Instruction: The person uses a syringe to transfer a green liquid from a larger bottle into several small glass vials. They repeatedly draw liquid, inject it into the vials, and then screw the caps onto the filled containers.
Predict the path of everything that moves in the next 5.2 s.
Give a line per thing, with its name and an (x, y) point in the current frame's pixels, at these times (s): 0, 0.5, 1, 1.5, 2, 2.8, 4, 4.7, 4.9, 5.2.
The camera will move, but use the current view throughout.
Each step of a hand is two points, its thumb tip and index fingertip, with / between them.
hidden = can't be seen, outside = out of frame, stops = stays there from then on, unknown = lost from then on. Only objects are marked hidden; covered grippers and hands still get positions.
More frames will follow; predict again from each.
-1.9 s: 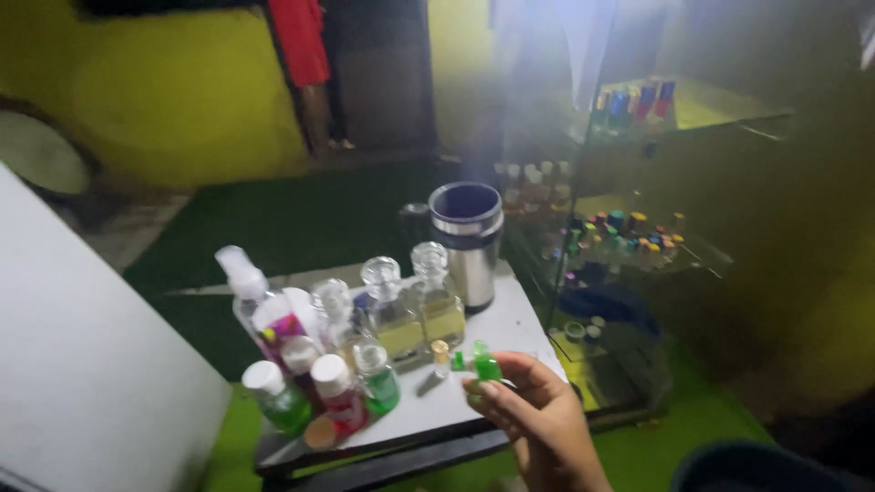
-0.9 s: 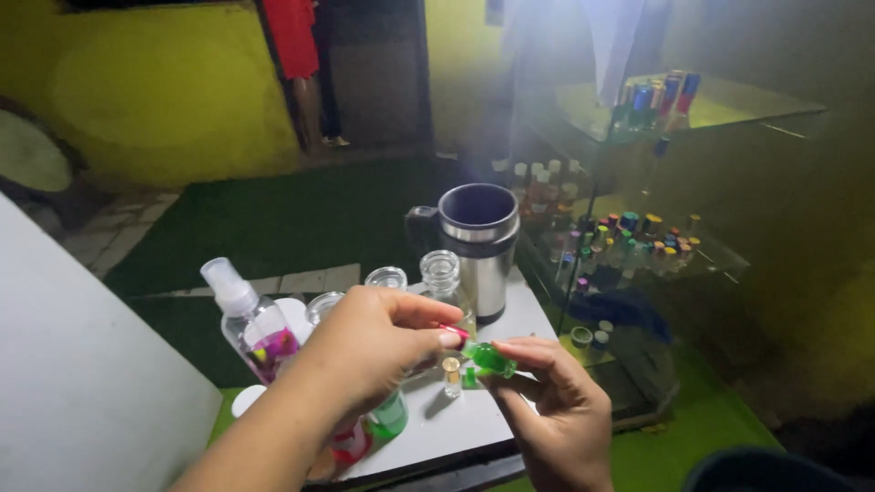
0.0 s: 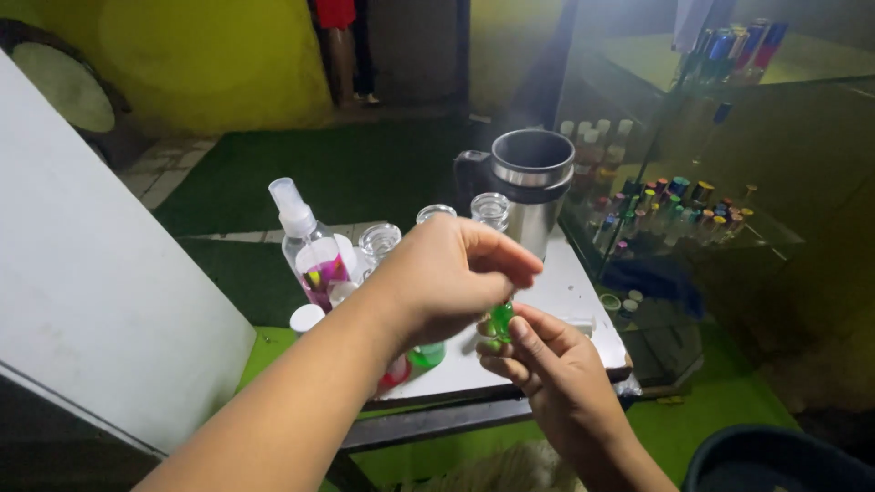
small glass vial of green liquid: (502, 320) (504, 318) (499, 326) (497, 330) (495, 330) (511, 327) (514, 342) (504, 354) (508, 354) (505, 360)
red vial cap: (507, 278) (485, 299) (479, 313) (476, 325) (474, 324) (486, 324) hidden hidden hidden hidden
left hand: (507, 283)/(540, 273) (478, 299)/(515, 288) (502, 287)/(483, 301) (493, 302)/(493, 308) (493, 296)/(487, 307) (514, 271)/(465, 333) (528, 290)/(488, 333) (501, 283)/(501, 296) (518, 274)/(491, 307) (531, 279)/(492, 311)
right hand: (515, 324)/(496, 308) (516, 328)/(506, 301) (507, 336)/(506, 304) (508, 334)/(503, 309) (505, 334)/(500, 307) (510, 338)/(518, 299) (535, 313)/(517, 359) (531, 328)/(524, 389) (536, 322)/(526, 381) (529, 328)/(531, 399)

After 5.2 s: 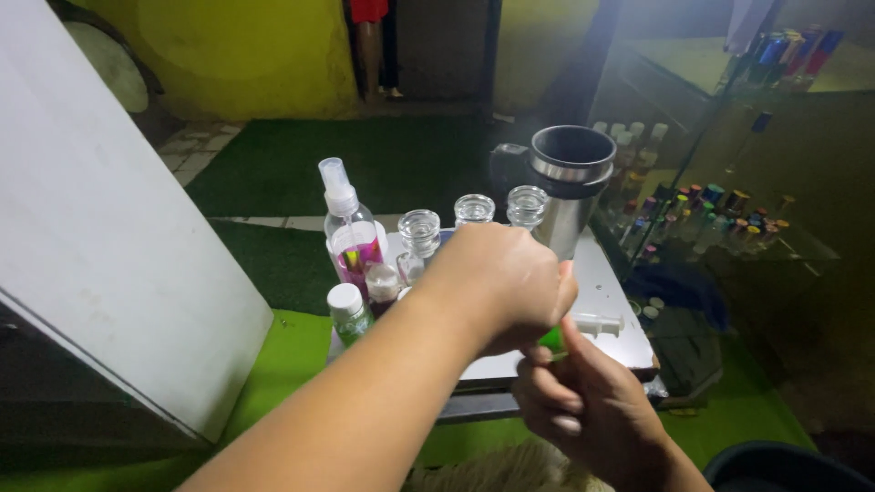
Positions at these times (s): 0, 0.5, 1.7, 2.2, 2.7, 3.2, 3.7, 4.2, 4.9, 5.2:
small glass vial of green liquid: (551, 339) hidden (759, 61) (756, 59) (756, 59) hidden hidden hidden hidden hidden
small clear glass vial: hidden hidden (522, 297) (522, 297) (526, 300) (558, 321) (580, 341) (578, 340) (572, 325) (582, 321)
gold vial cap: hidden hidden (528, 281) (528, 281) (527, 285) (563, 307) hidden hidden (571, 307) (566, 309)
left hand: (570, 268)/(526, 298) (596, 271)/(517, 299) (495, 241)/(493, 247) (494, 250)/(494, 252) (513, 288)/(511, 282) (543, 327)/(546, 309) (565, 289)/(527, 307) (543, 308)/(556, 277) (562, 314)/(559, 294) (534, 291)/(530, 335)
right hand: (563, 316)/(561, 386) (539, 343)/(528, 319) (750, 83)/(786, 81) (759, 78)/(795, 88) (521, 318)/(530, 298) (552, 337)/(542, 332) (550, 343)/(535, 371) (548, 351)/(556, 356) (542, 340)/(552, 352) (555, 324)/(555, 309)

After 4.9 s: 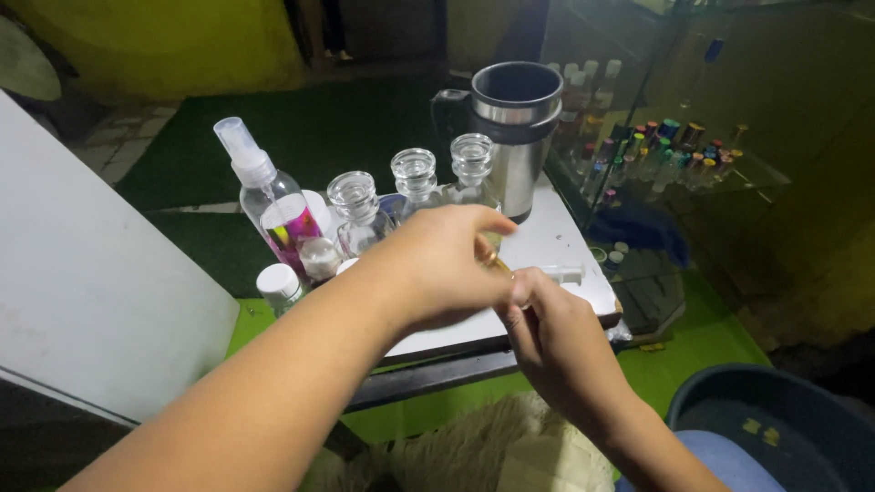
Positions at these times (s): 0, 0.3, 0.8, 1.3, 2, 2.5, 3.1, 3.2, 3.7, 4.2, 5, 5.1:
small clear glass vial: (517, 284) (516, 280) (541, 274) (495, 313) (491, 305) (490, 305) (491, 304) (492, 304) (495, 307) (501, 298) (508, 295) (512, 293)
plastic syringe with needle: (551, 275) (551, 275) (551, 275) (551, 275) (618, 231) (595, 202) (560, 208) (559, 208) (554, 194) (570, 191) (633, 268) (625, 268)
left hand: (514, 272)/(513, 250) (486, 250)/(484, 298) (498, 252)/(504, 257) (501, 305)/(484, 298) (503, 308)/(492, 288) (503, 310)/(493, 289) (509, 310)/(491, 287) (509, 311)/(491, 287) (506, 310)/(494, 292) (502, 310)/(498, 292) (517, 311)/(498, 270) (519, 306)/(503, 266)
right hand: (501, 301)/(514, 312) (511, 283)/(510, 267) (521, 281)/(510, 286) (552, 289)/(545, 243) (620, 221)/(629, 225) (588, 172)/(591, 180) (540, 191)/(552, 191) (533, 190)/(549, 191) (522, 187)/(535, 175) (539, 193)/(558, 175) (598, 255)/(628, 254) (583, 259)/(611, 253)

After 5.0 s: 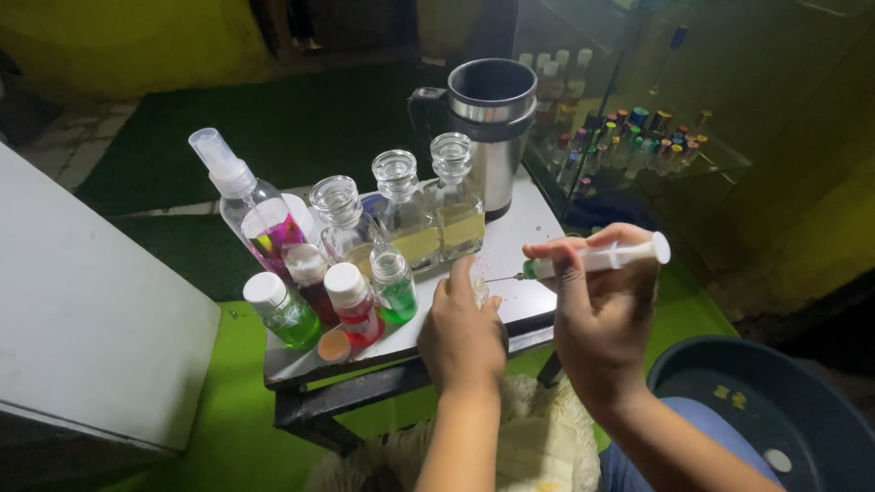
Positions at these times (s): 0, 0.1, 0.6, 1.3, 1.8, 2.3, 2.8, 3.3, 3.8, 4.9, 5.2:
small clear glass vial: (479, 291) (481, 289) (484, 292) (487, 288) (495, 287) (487, 284) (488, 284) (485, 271) (481, 282) stops
plastic syringe with needle: (592, 260) (585, 260) (584, 256) (578, 246) (560, 213) (602, 232) (592, 274) (594, 216) (551, 196) (491, 219) (482, 228)
left hand: (492, 302)/(472, 264) (494, 297)/(477, 259) (501, 291)/(485, 277) (509, 287)/(491, 280) (514, 294)/(497, 273) (511, 289)/(491, 275) (511, 283)/(484, 270) (510, 275)/(479, 275) (507, 274)/(483, 276) (495, 281)/(470, 270) (500, 282)/(479, 274)
right hand: (562, 248)/(589, 245) (547, 252)/(573, 245) (552, 247)/(579, 241) (532, 248)/(559, 231) (522, 219)/(533, 213) (581, 209)/(599, 217) (596, 247)/(608, 263) (573, 193)/(596, 196) (521, 184)/(544, 175) (475, 201)/(484, 222) (474, 171)/(464, 225)

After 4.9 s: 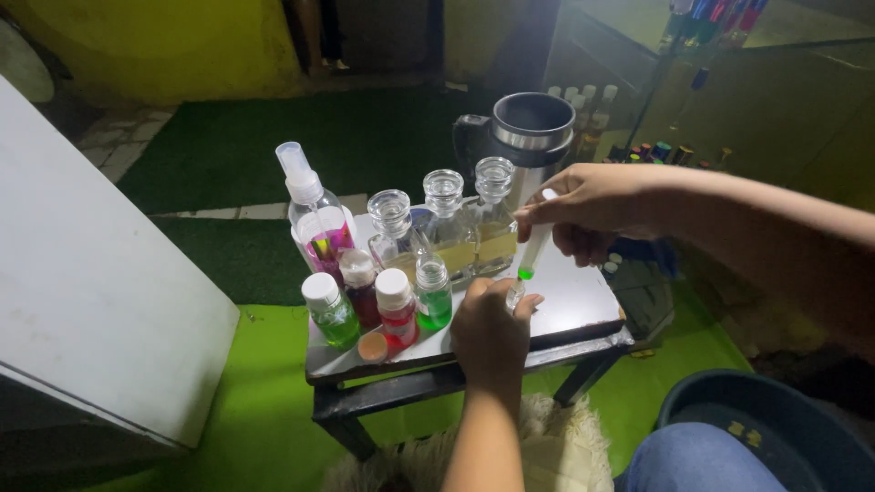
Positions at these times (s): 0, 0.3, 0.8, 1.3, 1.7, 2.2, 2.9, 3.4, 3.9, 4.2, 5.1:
plastic syringe with needle: (536, 239) (530, 246) (526, 247) (527, 246) (527, 248) (540, 180) (433, 241) (420, 243) (431, 244) (431, 252) (440, 261)
right hand: (524, 221)/(528, 241) (528, 194)/(510, 243) (511, 200)/(511, 231) (513, 197)/(517, 223) (517, 201)/(515, 222) (536, 126)/(526, 161) (416, 197)/(426, 211) (413, 220)/(413, 215) (429, 221)/(430, 225) (442, 240)/(433, 245) (445, 261)/(445, 263)

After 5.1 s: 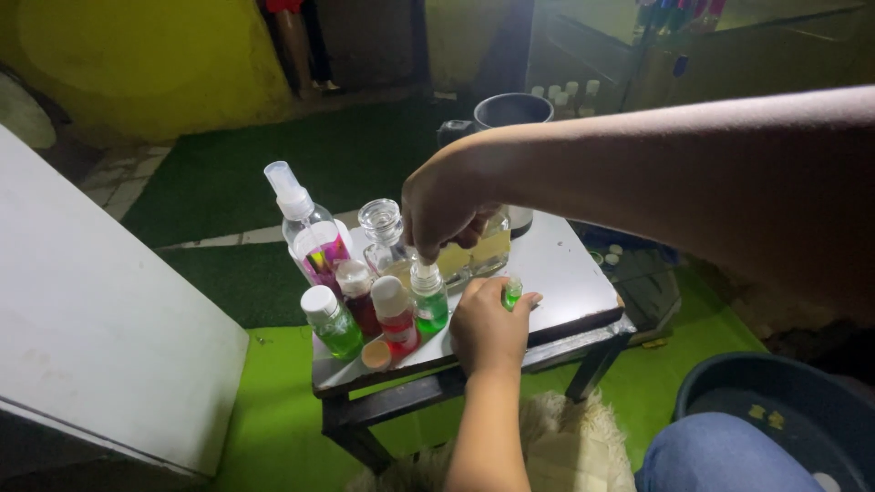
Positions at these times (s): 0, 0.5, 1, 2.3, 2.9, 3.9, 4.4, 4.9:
plastic syringe with needle: (425, 262) (420, 261) (422, 263) (447, 188) (646, 222) (595, 215) (559, 201) (558, 203)
right hand: (430, 262)/(431, 264) (422, 261)/(414, 254) (424, 261)/(411, 250) (460, 156)/(504, 163) (697, 186)/(666, 201) (662, 176)/(600, 205) (598, 158)/(552, 207) (586, 164)/(549, 209)

